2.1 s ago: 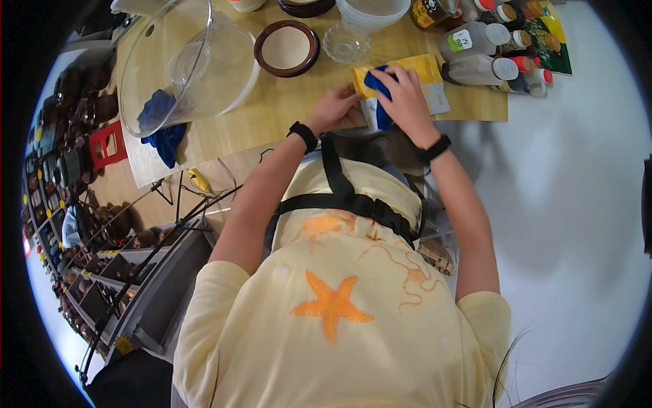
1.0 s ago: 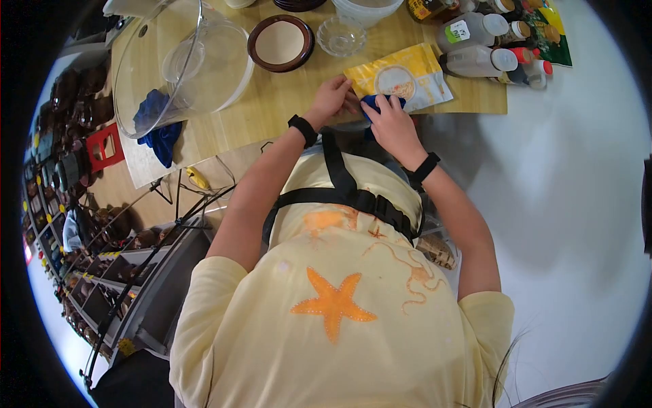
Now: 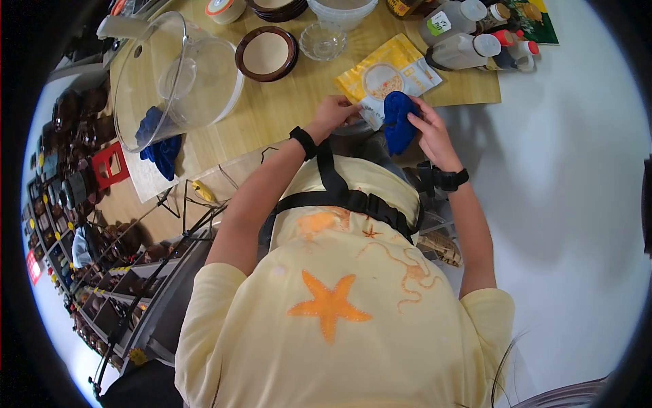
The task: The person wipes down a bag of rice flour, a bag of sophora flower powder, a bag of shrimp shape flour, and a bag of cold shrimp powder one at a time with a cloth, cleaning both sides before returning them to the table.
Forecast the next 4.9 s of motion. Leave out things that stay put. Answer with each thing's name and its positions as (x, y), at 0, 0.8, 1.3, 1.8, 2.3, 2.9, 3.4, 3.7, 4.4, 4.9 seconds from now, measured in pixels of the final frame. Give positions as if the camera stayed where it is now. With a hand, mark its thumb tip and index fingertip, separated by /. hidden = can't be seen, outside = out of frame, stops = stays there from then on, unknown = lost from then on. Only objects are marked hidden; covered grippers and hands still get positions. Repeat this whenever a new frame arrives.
yellow and white powder bag: (389, 79) (380, 83) (374, 87) (374, 91) (373, 91) (373, 92) (376, 92) (376, 88) (376, 92) (382, 93)
blue cloth: (399, 119) (368, 107) (429, 107) (380, 99) (431, 109) (395, 75) (403, 92) (360, 77) (414, 117) (452, 132)
left hand: (360, 107)/(356, 110) (339, 112)/(337, 114) (336, 112)/(335, 113) (333, 115)/(331, 116) (329, 109)/(323, 108) (365, 105)/(355, 102) (366, 108)/(357, 104) (362, 103)/(356, 100) (364, 105)/(357, 104) (378, 124)/(395, 93)
right hand: (410, 112)/(405, 97) (375, 126)/(363, 116) (430, 118)/(425, 103) (392, 117)/(370, 103) (433, 115)/(428, 96) (399, 91)/(388, 72) (408, 96)/(399, 77) (367, 79)/(351, 67) (422, 131)/(410, 112) (461, 136)/(455, 118)

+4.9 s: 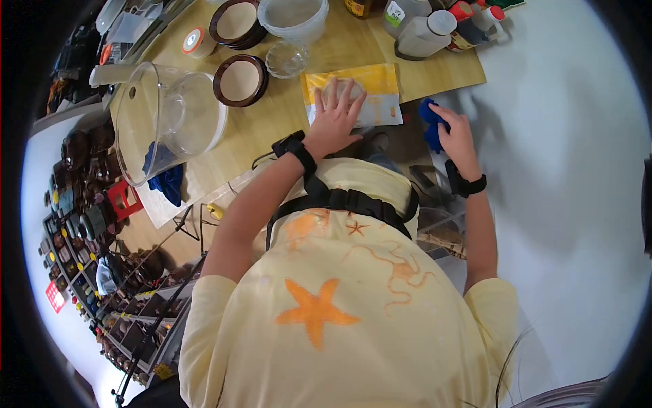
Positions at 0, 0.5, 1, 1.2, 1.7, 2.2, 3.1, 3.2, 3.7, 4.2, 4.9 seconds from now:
blue cloth: (433, 121) (422, 136) (416, 137) (414, 135) (362, 101) (354, 107) (374, 80) (369, 84) (317, 114) (389, 133) (328, 121)
left hand: (356, 127)/(365, 93) (340, 114)/(357, 92) (347, 96)/(352, 93) (341, 96)/(342, 95) (332, 94)/(329, 84) (321, 123)/(324, 121) (313, 115)/(321, 113) (314, 116)/(320, 113) (306, 117)/(315, 112) (306, 114)/(317, 114) (317, 123)/(317, 122)
right hand: (443, 124)/(433, 106) (432, 135)/(425, 119) (425, 136)/(419, 119) (424, 135)/(418, 118) (376, 110)/(356, 97) (363, 112)/(346, 98) (385, 77)/(371, 65) (376, 82)/(362, 69) (327, 121)/(309, 116) (402, 140)/(388, 138) (350, 134)/(330, 131)

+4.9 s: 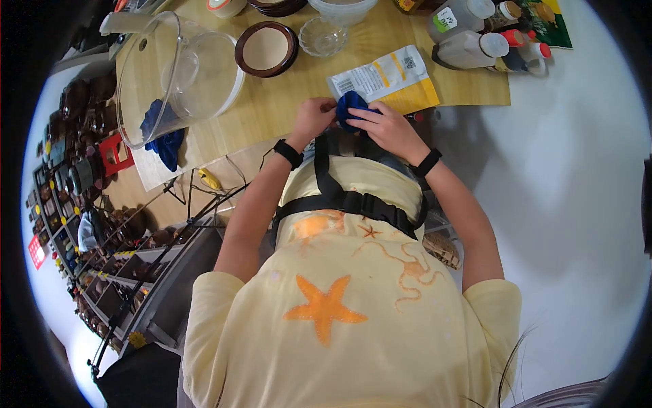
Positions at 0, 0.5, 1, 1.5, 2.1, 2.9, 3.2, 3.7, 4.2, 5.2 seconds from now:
yellow and white powder bag: (384, 86) (378, 89) (379, 90) (379, 87) (377, 93) (386, 82) (403, 79) (405, 81) (391, 71) (372, 40)
blue cloth: (352, 110) (425, 99) (406, 69) (431, 99) (410, 57) (439, 104) (460, 114) (470, 111) (493, 78) (459, 84)
left hand: (338, 109)/(337, 107) (340, 107)/(337, 110) (396, 110)/(389, 71) (394, 105)/(386, 65) (396, 111)/(387, 68) (374, 117)/(383, 75) (367, 96)/(377, 69) (370, 110)/(380, 75) (385, 93)/(378, 70) (334, 47)/(360, 37)
right hand: (371, 128)/(352, 121) (433, 111)/(425, 95) (413, 66)/(405, 48) (436, 111)/(430, 92) (412, 81)/(411, 62) (441, 122)/(440, 106) (460, 124)/(464, 108) (479, 99)/(474, 61) (489, 88)/(504, 51) (464, 129)/(459, 96)

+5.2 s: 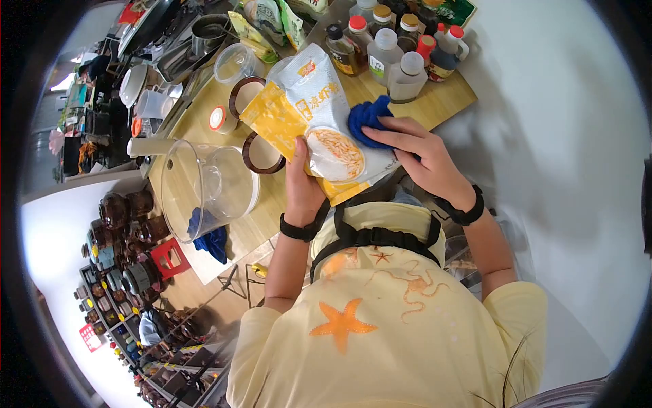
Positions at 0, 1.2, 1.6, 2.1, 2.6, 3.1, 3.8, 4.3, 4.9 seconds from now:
yellow and white powder bag: (316, 122) (307, 126) (336, 128) (355, 116) (359, 136) (324, 120) (319, 121) (298, 123) (319, 129)
blue cloth: (372, 122) (404, 137) (410, 111) (331, 122) (332, 98) (325, 125) (358, 159) (420, 124) (411, 149)
left hand: (293, 140)/(309, 124) (286, 140)/(300, 126) (326, 136)/(330, 132) (347, 154)/(345, 143) (345, 151)/(343, 134) (276, 135)/(325, 112) (297, 130)/(325, 113) (271, 137)/(290, 118) (345, 182)/(332, 141)
right hand: (400, 150)/(371, 132) (430, 149)/(404, 141) (424, 123)/(407, 90) (346, 159)/(318, 145) (358, 132)/(324, 124) (343, 156)/(313, 144) (375, 187)/(364, 181) (422, 125)/(411, 110) (384, 150)/(387, 128)

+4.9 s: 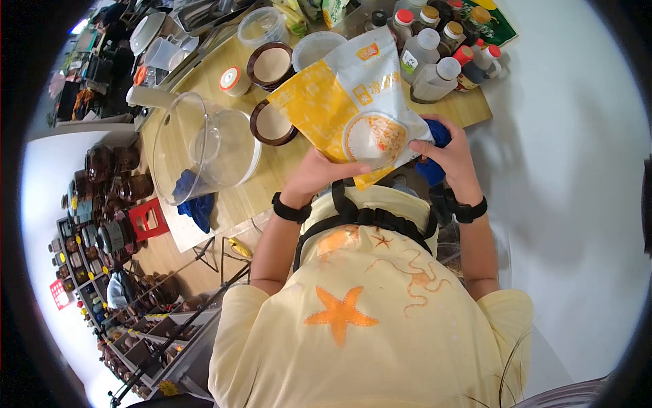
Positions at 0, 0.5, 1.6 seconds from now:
yellow and white powder bag: (349, 107) (335, 105) (332, 122)
left hand: (368, 166)/(360, 123) (358, 146)/(347, 115) (338, 165)/(335, 118)
right hand: (410, 143)/(415, 123) (413, 127)/(411, 118) (368, 88)/(358, 48)

